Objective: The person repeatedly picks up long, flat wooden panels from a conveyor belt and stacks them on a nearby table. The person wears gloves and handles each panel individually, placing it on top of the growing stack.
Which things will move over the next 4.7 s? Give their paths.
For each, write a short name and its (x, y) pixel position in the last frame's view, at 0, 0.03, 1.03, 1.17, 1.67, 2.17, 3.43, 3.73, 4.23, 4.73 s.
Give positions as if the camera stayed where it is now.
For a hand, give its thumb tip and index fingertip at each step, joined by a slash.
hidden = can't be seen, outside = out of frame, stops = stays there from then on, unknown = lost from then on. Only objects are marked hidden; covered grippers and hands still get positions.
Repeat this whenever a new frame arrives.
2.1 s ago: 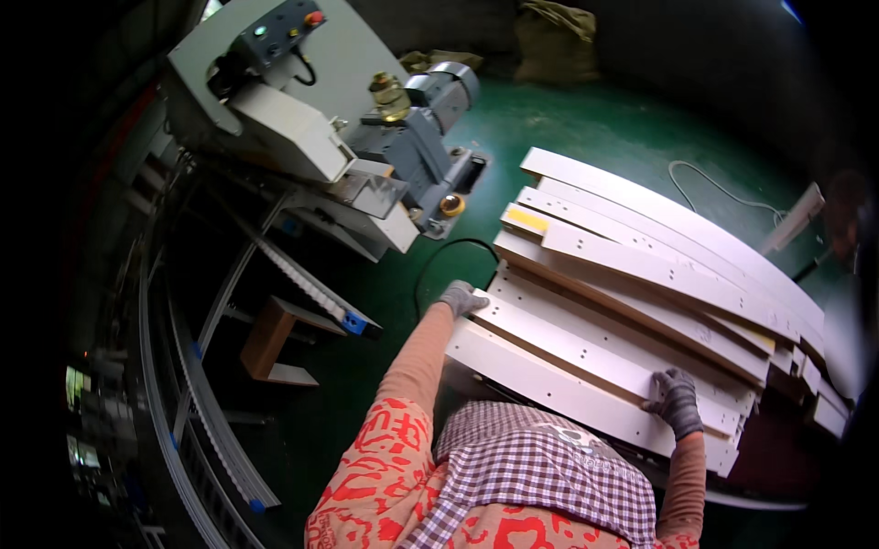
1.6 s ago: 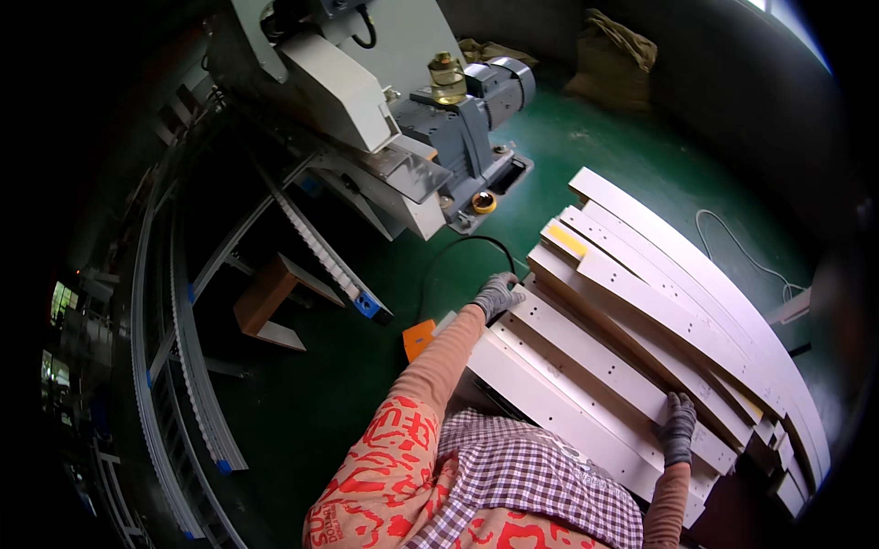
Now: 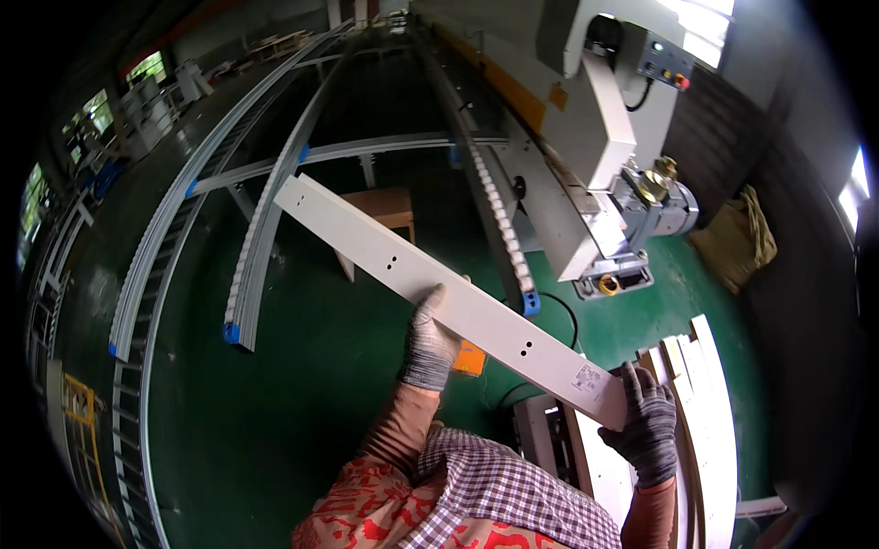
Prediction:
pair of white drilled panels: (453, 299) (439, 291) (214, 300) (199, 293) (182, 294) (194, 295) (300, 306) (393, 358) (580, 363) (645, 529)
left hand: (439, 284)/(452, 273) (423, 277)/(436, 268) (228, 300)/(225, 298) (211, 294)/(210, 293) (190, 293)/(193, 294) (194, 292)/(199, 294) (219, 253)/(238, 218) (346, 302)/(373, 256) (602, 373)/(626, 319) (695, 468)/(698, 467)
right hand: (607, 426)/(628, 367) (597, 420)/(613, 363) (325, 343)/(297, 301) (291, 328)/(266, 291) (238, 307)/(220, 283) (246, 302)/(233, 271) (357, 402)/(371, 360) (437, 474)/(460, 438) (573, 452)/(609, 438) outside

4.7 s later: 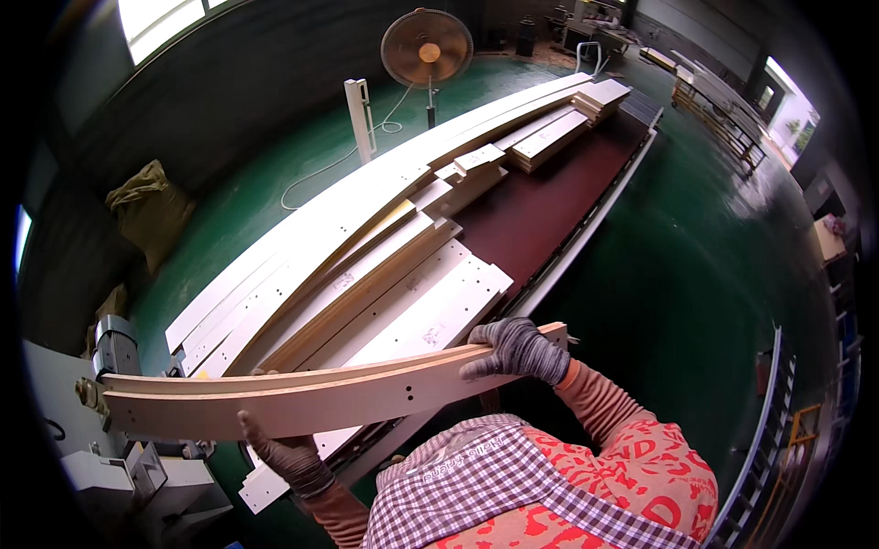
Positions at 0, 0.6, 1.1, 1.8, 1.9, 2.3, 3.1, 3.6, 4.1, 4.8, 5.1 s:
pair of white drilled panels: (343, 398) (356, 317) (275, 237) (279, 247) stops
white panel with paired holes: (316, 268) (316, 268) (316, 268) (316, 268) (308, 280) (316, 277) (351, 346) (358, 348) (358, 348) hidden hidden
white labelled panel: (378, 318) (378, 318) (378, 318) (378, 318) (378, 318) (378, 318) (378, 318) (382, 378) (385, 375) (359, 353) (364, 353)
left hand: (238, 419)/(250, 377) (273, 348)/(291, 333) (301, 370)/(302, 350) (415, 507)/(414, 501) (397, 506)/(395, 501) (389, 513)/(386, 506) (341, 515)/(334, 513) (256, 460)/(242, 469) (268, 457)/(255, 467) (260, 432)/(238, 434) (262, 430)/(240, 432)
right hand: (464, 379)/(476, 348) (430, 308)/(389, 255) (335, 222)/(309, 196) (323, 260)/(294, 241) (326, 266)/(300, 241) (341, 269)/(319, 250) (364, 344)/(340, 322) (470, 261)/(487, 256) (483, 268)/(494, 259) (457, 241)/(461, 235) (470, 248)/(475, 241)

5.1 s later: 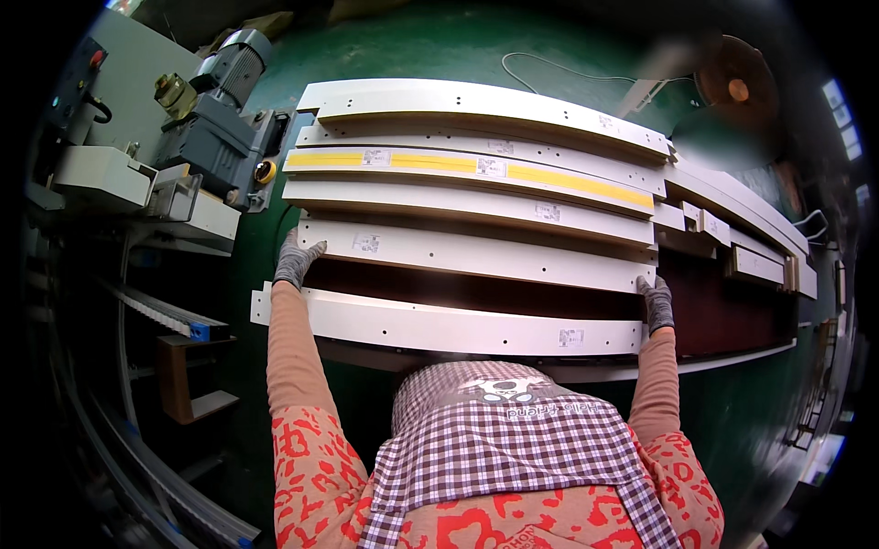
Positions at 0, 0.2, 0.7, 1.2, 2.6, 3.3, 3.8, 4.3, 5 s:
pair of longer white panels: (448, 329) (448, 329) (448, 329) (452, 323) (479, 264) (478, 253) (479, 255) (498, 247) (483, 229)
left hand: (326, 244)/(302, 226) (323, 244)/(300, 227) (250, 271)/(234, 270) (267, 279)/(271, 287) (247, 227)/(262, 224) (265, 224)/(279, 222) (265, 235)/(290, 222) (262, 226)/(283, 214) (338, 259)/(325, 260)
right hand: (638, 275)/(645, 272) (637, 275)/(647, 269) (670, 322)/(668, 321) (638, 329)/(636, 327) (673, 286)/(674, 286) (678, 277)/(669, 276) (680, 290)/(658, 270) (667, 291)/(650, 274) (603, 288)/(602, 280)

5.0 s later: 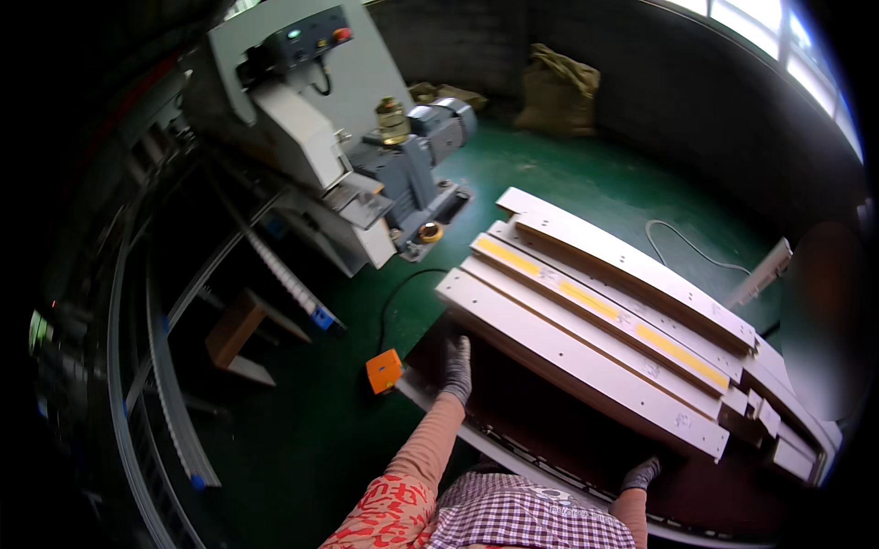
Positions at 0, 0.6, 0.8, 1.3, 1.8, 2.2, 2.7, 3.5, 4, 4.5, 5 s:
left hand: (473, 337)/(456, 333) (489, 442)/(483, 410) (483, 442)/(476, 411) (475, 434)/(463, 402) (482, 418)/(477, 400) (483, 400)/(484, 395) (495, 387)/(487, 391) (504, 380)/(490, 393) stops
right hand: (660, 451)/(661, 445) (643, 429)/(642, 421) (614, 439)/(620, 430) (591, 449)/(601, 435) (591, 443)/(607, 436) (527, 424)/(570, 420) (520, 424)/(564, 419) unknown

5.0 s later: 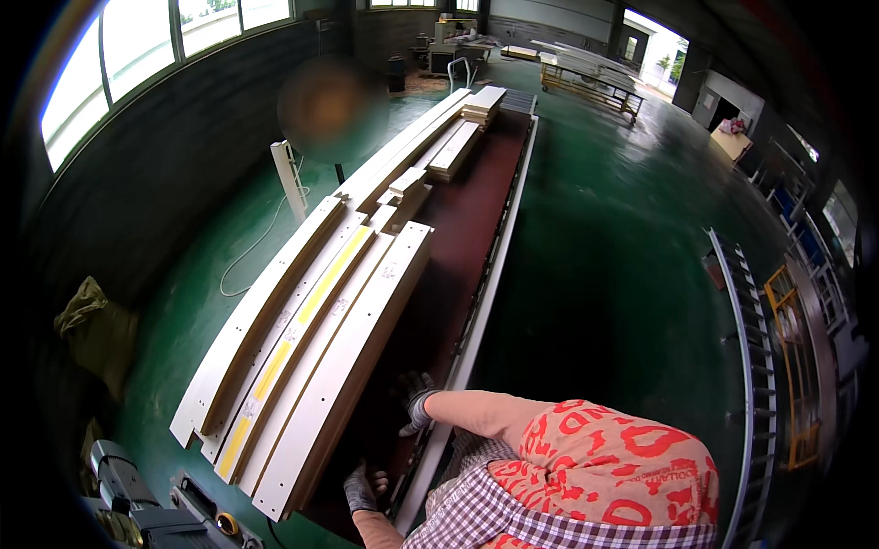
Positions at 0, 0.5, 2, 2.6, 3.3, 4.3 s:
left hand: (358, 456)/(374, 468) (354, 457)/(372, 467) (362, 461)/(373, 466) (378, 495)/(389, 493) outside outside

